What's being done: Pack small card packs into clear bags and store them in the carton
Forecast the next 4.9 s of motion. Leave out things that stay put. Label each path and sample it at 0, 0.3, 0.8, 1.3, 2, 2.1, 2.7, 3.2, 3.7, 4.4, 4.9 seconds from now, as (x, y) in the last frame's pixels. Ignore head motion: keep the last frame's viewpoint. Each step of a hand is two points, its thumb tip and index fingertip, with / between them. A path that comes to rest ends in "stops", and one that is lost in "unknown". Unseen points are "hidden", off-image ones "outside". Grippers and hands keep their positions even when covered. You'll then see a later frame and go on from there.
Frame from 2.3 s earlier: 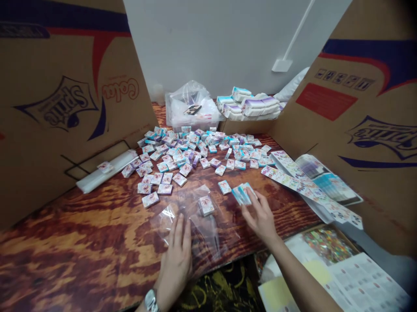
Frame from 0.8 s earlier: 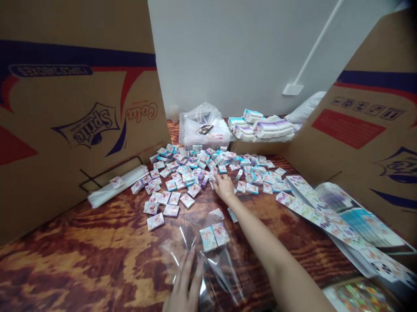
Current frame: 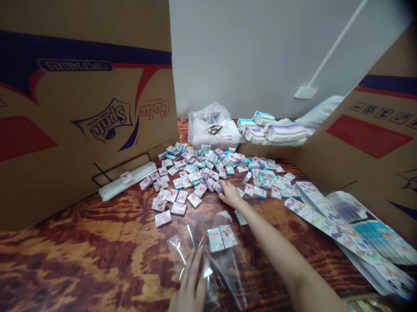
clear plastic bag: (212, 260) (212, 260) (211, 262) (211, 266) (213, 270) (213, 270) (213, 269) (216, 272) (223, 273) (213, 272) (218, 272)
stack of purple card packs: (218, 187) (213, 179) (220, 187) (208, 202) (213, 204) (213, 204) (215, 204) (214, 204) (249, 236) (206, 249) (205, 252)
left hand: (195, 278)/(203, 257) (194, 280)/(204, 260) (198, 286)/(210, 263) (195, 289)/(209, 264) (197, 291)/(210, 262) (196, 294)/(211, 264) (192, 304)/(214, 276) (191, 309)/(209, 278) outside/(212, 277) outside/(209, 287) (191, 310)/(206, 286)
right hand: (221, 192)/(220, 181) (214, 182)/(219, 173) (222, 191)/(219, 178) (217, 208)/(201, 197) (218, 210)/(213, 197) (217, 211)/(213, 197) (221, 212)/(213, 200) (220, 213)/(213, 204) (253, 255)/(248, 234) (209, 268)/(202, 249) (243, 226)/(244, 213)

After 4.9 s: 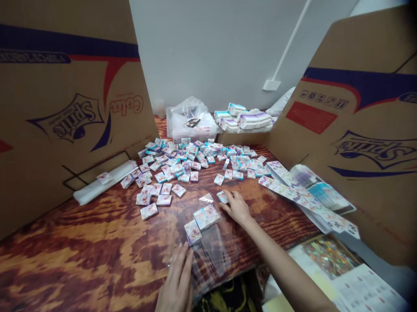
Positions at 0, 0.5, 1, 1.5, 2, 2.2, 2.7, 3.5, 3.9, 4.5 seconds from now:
clear plastic bag: (203, 242) (206, 237) (205, 236) (201, 240) (202, 241) (201, 243) (204, 241) (200, 247) (199, 246) (195, 246)
stack of blue card packs: (222, 198) (219, 181) (181, 178) (187, 182) (187, 182) (186, 182) (188, 183) (214, 241) (192, 257) (187, 245)
left hand: (182, 277)/(193, 253) (179, 269)/(191, 247) (185, 265)/(194, 245) (180, 274)/(191, 246) (180, 276)/(190, 249) (176, 275)/(186, 251) (176, 278)/(184, 252) (180, 279)/(184, 251) (175, 285)/(185, 257) (176, 293)/(184, 265)
right hand: (225, 204)/(224, 193) (222, 181)/(215, 178) (184, 183)/(181, 173) (188, 186)/(189, 174) (187, 188)/(183, 175) (191, 185)/(184, 179) (192, 187)/(185, 180) (222, 252)/(210, 233) (196, 273)/(184, 254) (187, 264)/(182, 244)

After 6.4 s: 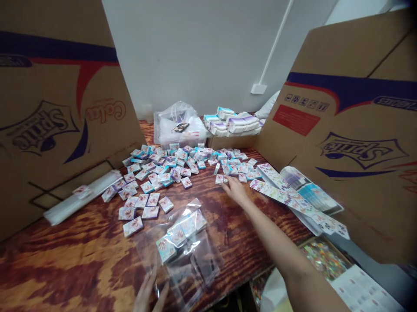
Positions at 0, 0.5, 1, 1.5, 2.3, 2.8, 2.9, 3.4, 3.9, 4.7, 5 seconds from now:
clear plastic bag: hidden hidden hidden (181, 254) (183, 255) (182, 257) (183, 259) (182, 256) (181, 259) (180, 260) (179, 264)
stack of purple card packs: (220, 179) (186, 180) (180, 172) (214, 204) (219, 205) (219, 206) (219, 207) (177, 296) (167, 280) (164, 278) (164, 283)
right hand: (223, 185)/(223, 180) (189, 185)/(188, 174) (186, 178)/(180, 166) (219, 213)/(212, 195) (224, 211)/(218, 202) (223, 213)/(220, 203) (222, 214)/(220, 203) outside/(177, 295) (178, 289)/(162, 279) (174, 292)/(165, 277) (177, 293)/(167, 281)

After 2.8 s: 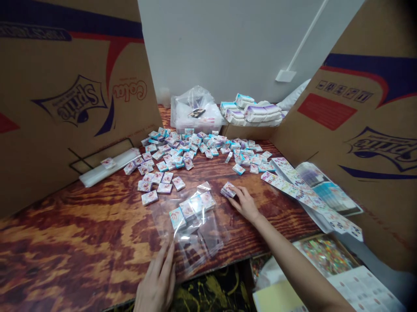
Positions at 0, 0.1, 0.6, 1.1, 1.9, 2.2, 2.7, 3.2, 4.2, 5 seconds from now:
stack of purple card packs: (229, 191) (228, 191) (187, 254) (178, 242) (176, 240) (176, 244) (177, 244) (177, 245) (171, 237) (168, 238)
left hand: (170, 265)/(176, 242) (171, 266)/(176, 242) (170, 268)/(174, 243) (166, 272)/(171, 246) (168, 274)/(175, 248) (164, 266)/(150, 241) (167, 230)/(167, 234) (163, 236)/(165, 232) (169, 264)/(171, 252) (170, 271)/(174, 265)
right hand: (232, 197)/(230, 188) (231, 198)/(230, 188) (197, 269)/(186, 253) (187, 251)/(175, 240) (183, 252)/(177, 239) (186, 253)/(178, 243) (187, 252)/(179, 243) (188, 252)/(179, 243) (178, 249)/(175, 236) (177, 247)/(172, 240)

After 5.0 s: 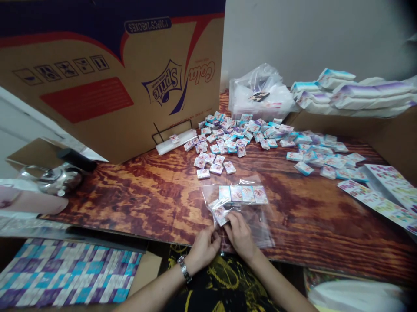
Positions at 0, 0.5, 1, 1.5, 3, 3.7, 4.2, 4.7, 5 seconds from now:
clear plastic bag: (238, 214) (237, 213) (232, 210) (233, 210) (233, 210) (232, 211) (230, 210) (231, 209) (231, 205)
stack of purple card packs: (220, 212) (215, 208) (212, 205) (214, 204) (209, 197) (208, 197) (208, 194) stops
left hand: (219, 239)/(222, 236) (215, 235)/(218, 231) (211, 228)/(207, 215) (216, 211)/(215, 195) (209, 217)/(201, 197) (205, 217)/(197, 198) (208, 219)/(203, 200) (210, 210)/(209, 190) (211, 203)/(211, 188)
right hand: (227, 223)/(224, 216) (225, 223)/(222, 219) (230, 219)/(222, 209) (228, 208)/(219, 196) (214, 205)/(208, 201) (214, 204)/(207, 199) (214, 203)/(208, 196) (219, 204)/(212, 195) (224, 200)/(217, 192)

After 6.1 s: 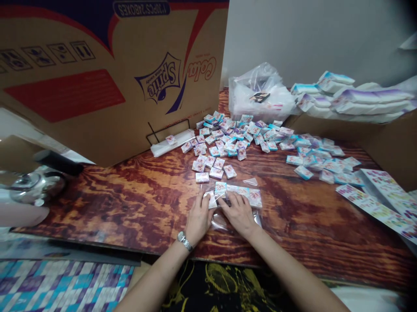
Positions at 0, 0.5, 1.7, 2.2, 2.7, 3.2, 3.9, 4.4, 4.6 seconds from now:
stack of purple card packs: (210, 199) (209, 199) (206, 200) (206, 198) (205, 196) (205, 197) (204, 189) stops
left hand: (211, 207)/(212, 195) (204, 217)/(203, 201) (205, 215)/(206, 207) (212, 216)/(204, 210) (210, 218)/(210, 222) (211, 219)/(211, 224) (204, 219)/(206, 220) (200, 217)/(201, 220) (201, 218)/(201, 223)
right hand: (222, 206)/(218, 197) (214, 205)/(218, 198) (218, 206)/(210, 200) (217, 206)/(211, 198) (216, 202)/(210, 198) (216, 202)/(209, 198) (208, 210)/(200, 205) (206, 208)/(199, 203) (207, 208)/(200, 199)

